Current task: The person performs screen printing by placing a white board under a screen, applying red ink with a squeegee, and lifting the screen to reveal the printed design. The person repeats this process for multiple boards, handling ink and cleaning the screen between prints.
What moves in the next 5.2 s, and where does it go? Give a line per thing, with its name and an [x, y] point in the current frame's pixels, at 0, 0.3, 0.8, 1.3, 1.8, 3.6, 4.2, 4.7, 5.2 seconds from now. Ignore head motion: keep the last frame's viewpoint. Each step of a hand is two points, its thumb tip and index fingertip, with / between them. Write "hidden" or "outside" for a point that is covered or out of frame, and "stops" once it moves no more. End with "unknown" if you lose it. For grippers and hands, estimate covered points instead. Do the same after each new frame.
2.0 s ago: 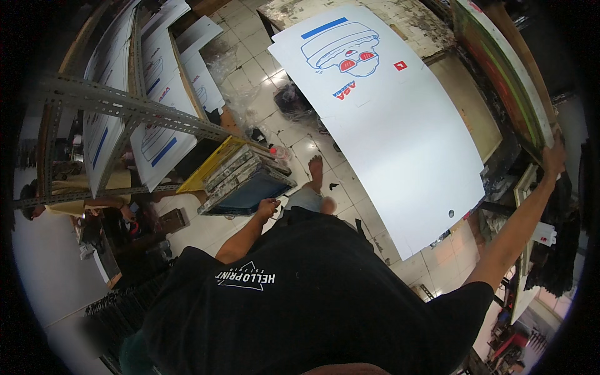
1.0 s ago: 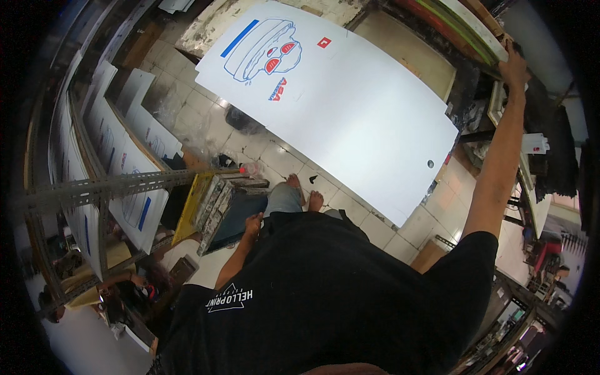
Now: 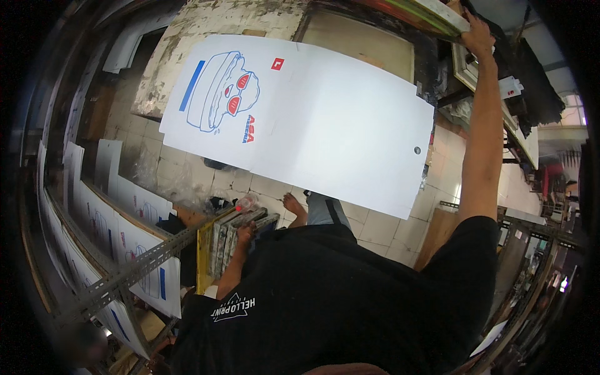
screen printing frame with red mesh and green stripe: [408, 11] [386, 14] [353, 37] [354, 33] [361, 28] hidden outside [389, 5] [360, 27]
left hand: [253, 224]/[252, 224] [249, 217]/[249, 216] [242, 216]/[241, 218] [243, 217]/[244, 218] [245, 219]/[245, 220] outside/[516, 349] outside/[457, 362] [216, 188]/[243, 197] [242, 228]/[245, 233]
right hand: [462, 29]/[459, 5] [453, 52]/[455, 26] [425, 101]/[432, 74] [427, 99]/[435, 70] [437, 80]/[445, 50] unknown

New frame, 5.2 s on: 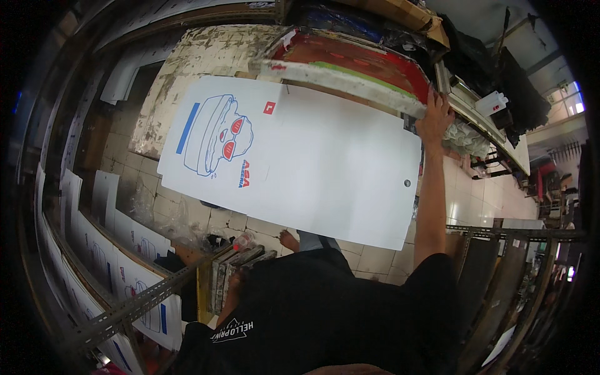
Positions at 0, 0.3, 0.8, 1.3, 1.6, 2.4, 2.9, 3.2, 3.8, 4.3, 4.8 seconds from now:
screen printing frame with red mesh and green stripe: [349, 66] [344, 76] [345, 79] [348, 70] [356, 55] [348, 65] [345, 71] [350, 68] [377, 48] [409, 57] [375, 102]
right hand: [424, 117]/[432, 88] [410, 138]/[417, 108] [409, 141]/[417, 111] [420, 122]/[433, 94] [436, 93]/[444, 61] [427, 111]/[433, 77] [421, 122]/[427, 92] [424, 115]/[432, 85] [442, 76]/[445, 47] [438, 76]/[445, 46] [412, 129]/[416, 102]

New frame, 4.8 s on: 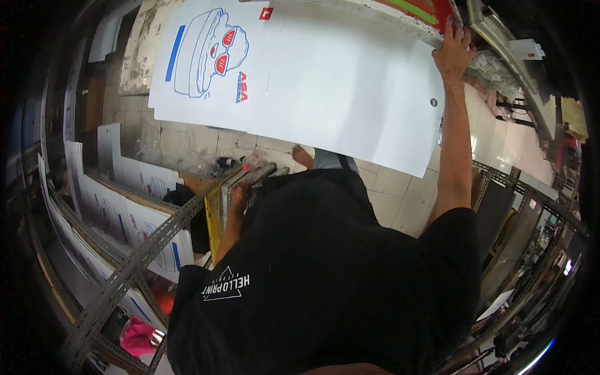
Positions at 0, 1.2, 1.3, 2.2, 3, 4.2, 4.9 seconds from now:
screen printing frame with red mesh and green stripe: [398, 9] outside outside outside outside outside outside
left hand: [244, 178]/[246, 184] [235, 163]/[237, 164] [244, 161]/[243, 164] [243, 172]/[248, 174] [254, 174]/[255, 175] stops
right hand: [443, 46]/[449, 17] [452, 53]/[453, 17] [458, 51]/[460, 16] [479, 29]/outside [480, 13]/outside [484, 9]/outside [484, 7]/outside

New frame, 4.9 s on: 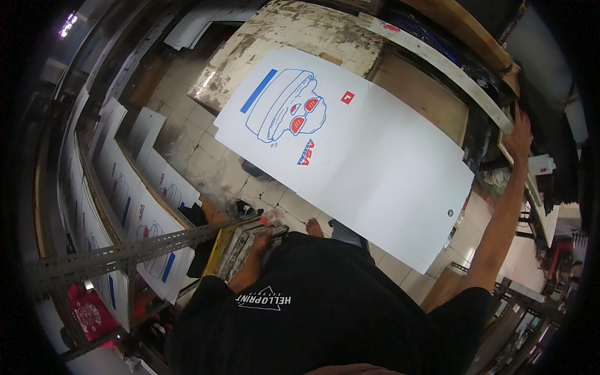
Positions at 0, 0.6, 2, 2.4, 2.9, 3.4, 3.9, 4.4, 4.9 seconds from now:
screen printing frame with red mesh and green stripe: [445, 64] [448, 62] [446, 62] [445, 62] [446, 61] [467, 75] [489, 102] [477, 84] [466, 75]
left hand: [271, 231]/[271, 233] [271, 229]/[271, 232] [273, 229]/[270, 232] [267, 229]/[268, 232] [274, 218]/[275, 221] [276, 234]/[275, 235] [272, 228]/[271, 229] [272, 232]/[272, 231] [275, 230]/[275, 235]

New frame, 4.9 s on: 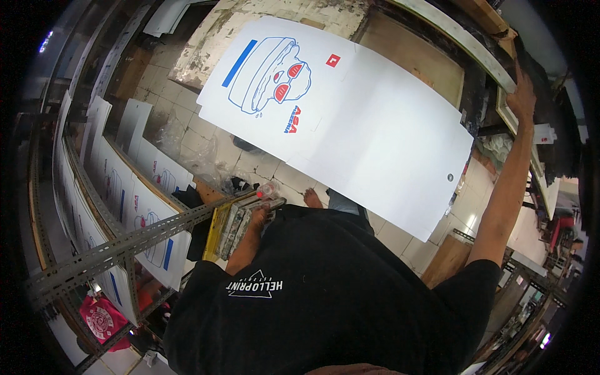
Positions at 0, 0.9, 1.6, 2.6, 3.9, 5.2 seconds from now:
screen printing frame with red mesh and green stripe: [459, 36] [452, 30] [450, 25] [447, 20] [451, 27] [438, 14]

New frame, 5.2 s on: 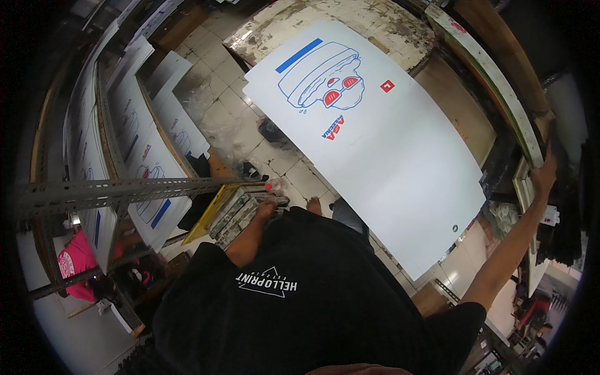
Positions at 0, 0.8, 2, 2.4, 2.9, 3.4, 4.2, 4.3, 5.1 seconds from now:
screen printing frame with red mesh and green stripe: [495, 80] [498, 84] [485, 128] [478, 104] [501, 94] [501, 79] [488, 102] [490, 114] [466, 119]
small ink cup: hidden hidden hidden hidden [354, 209] [360, 198] [378, 250] [381, 258] [502, 188]
left hand: [278, 202]/[278, 203] [278, 200]/[276, 201] [430, 85]/[435, 92] [437, 59]/[431, 64] [474, 30]/[460, 27] [461, 12]/[448, 22] [449, 49]/[440, 57] [453, 59]/[445, 64] [413, 94]/[410, 101]
right hand: [542, 163]/[551, 139] [540, 167]/[551, 141] [490, 190]/[510, 170] [485, 264]/[508, 270] [349, 269]/[352, 271] [344, 194]/[347, 190] [366, 223]/[373, 220] [369, 253]/[374, 252] [490, 198]/[494, 193]

